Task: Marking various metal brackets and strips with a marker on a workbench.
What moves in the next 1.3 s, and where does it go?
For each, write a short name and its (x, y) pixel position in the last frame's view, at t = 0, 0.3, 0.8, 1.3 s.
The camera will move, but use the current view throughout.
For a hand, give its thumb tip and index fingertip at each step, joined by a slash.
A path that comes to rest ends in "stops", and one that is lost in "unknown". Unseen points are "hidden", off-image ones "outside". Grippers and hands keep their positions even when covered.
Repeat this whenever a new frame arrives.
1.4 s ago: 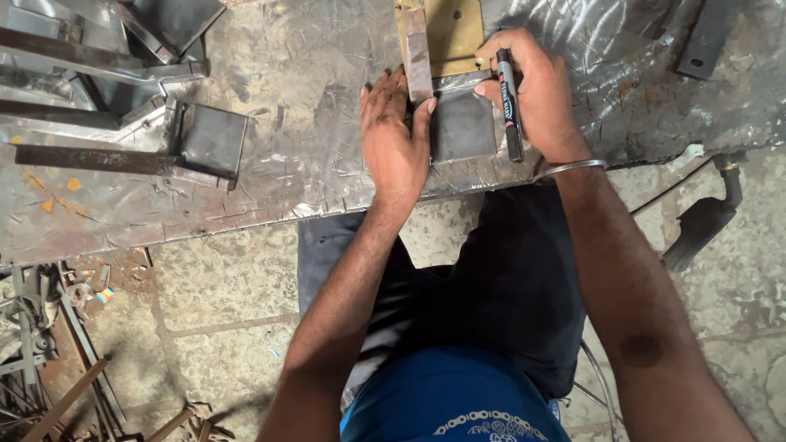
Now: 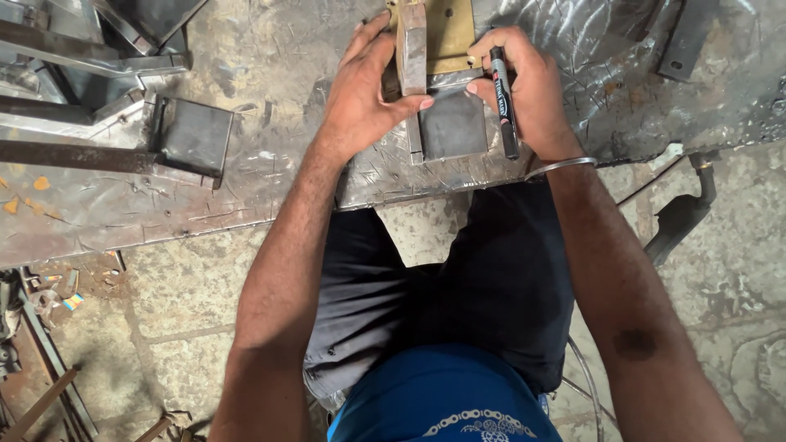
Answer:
black permanent marker: (504, 103) (591, 63) (552, 48) (548, 50)
right hand: (467, 86)/(481, 50) (520, 55)/(511, 43) (490, 68)/(500, 63) (487, 69)/(497, 65)

